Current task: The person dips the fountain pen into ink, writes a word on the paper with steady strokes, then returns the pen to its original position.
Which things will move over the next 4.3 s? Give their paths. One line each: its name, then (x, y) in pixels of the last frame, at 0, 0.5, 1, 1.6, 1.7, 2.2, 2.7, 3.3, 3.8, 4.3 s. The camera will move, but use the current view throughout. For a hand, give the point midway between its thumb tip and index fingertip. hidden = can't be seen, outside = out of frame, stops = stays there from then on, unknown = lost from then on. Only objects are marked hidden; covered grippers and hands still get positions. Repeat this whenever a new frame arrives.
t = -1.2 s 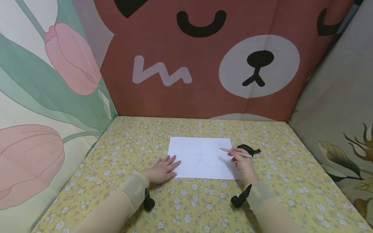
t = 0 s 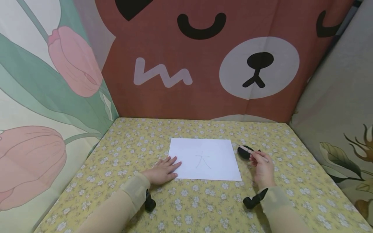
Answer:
slim light-colored pen: (254, 153) (256, 154) (263, 157) (263, 159) (263, 159) (264, 162) stops
right hand: (255, 151) (259, 152) (263, 155) (265, 160) (265, 160) (266, 163) stops

